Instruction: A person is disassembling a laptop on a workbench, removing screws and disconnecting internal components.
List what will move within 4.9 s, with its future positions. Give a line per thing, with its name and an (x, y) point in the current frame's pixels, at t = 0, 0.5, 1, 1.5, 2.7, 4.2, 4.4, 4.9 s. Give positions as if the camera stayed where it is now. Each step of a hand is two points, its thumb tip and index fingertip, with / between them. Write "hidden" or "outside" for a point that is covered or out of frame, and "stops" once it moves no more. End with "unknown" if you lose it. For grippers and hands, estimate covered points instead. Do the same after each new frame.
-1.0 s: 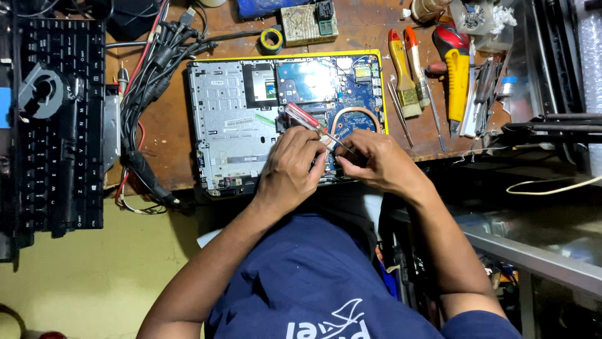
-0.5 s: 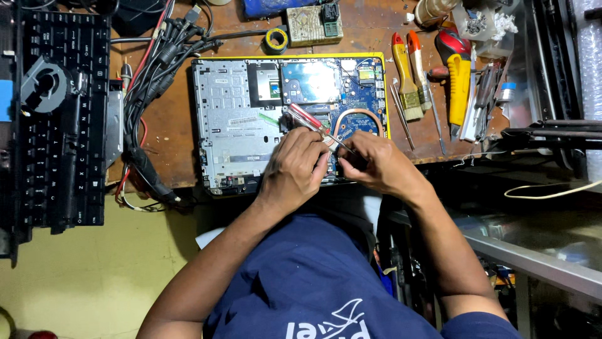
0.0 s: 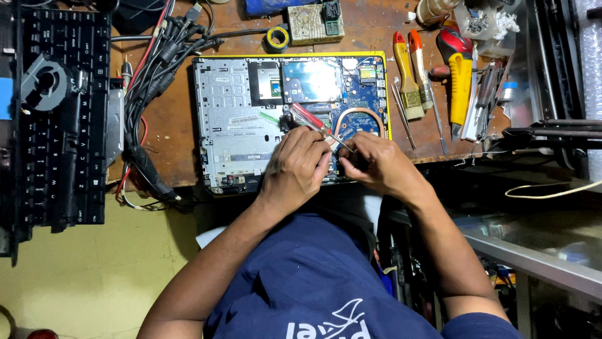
red-handled screwdriver: (325, 132) (326, 132) (328, 133) (330, 133) (337, 129) (339, 126) (351, 112) (450, 115)
left hand: (330, 151)/(325, 151) (329, 151)/(325, 150) (330, 151)/(326, 151) (330, 151)/(326, 150) (333, 156)/(331, 148) (333, 157)/(335, 150) (328, 154)/(334, 145) (278, 134)/(288, 125)
right hand: (341, 161)/(342, 152) (340, 160)/(342, 153) (341, 160)/(343, 153) (347, 160)/(346, 150) (349, 159)/(350, 152) (349, 157)/(349, 150) (354, 145)/(352, 144) (436, 130)/(425, 125)

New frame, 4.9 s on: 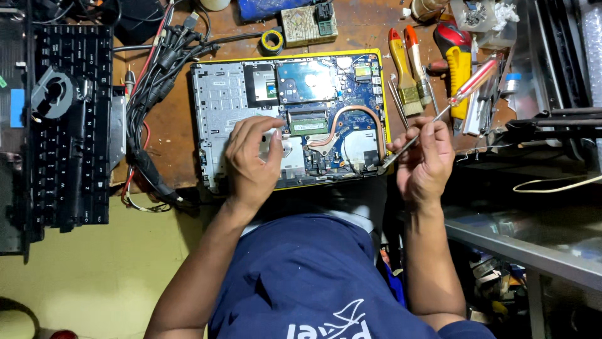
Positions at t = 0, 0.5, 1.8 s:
red-handled screwdriver: (446, 109) (450, 115) (385, 125)
left hand: (273, 135)/(282, 125) (291, 142)/(295, 133) (331, 178)/(322, 165)
right hand: (432, 125)/(422, 121) (408, 131)/(404, 124) (381, 149)/(370, 145)

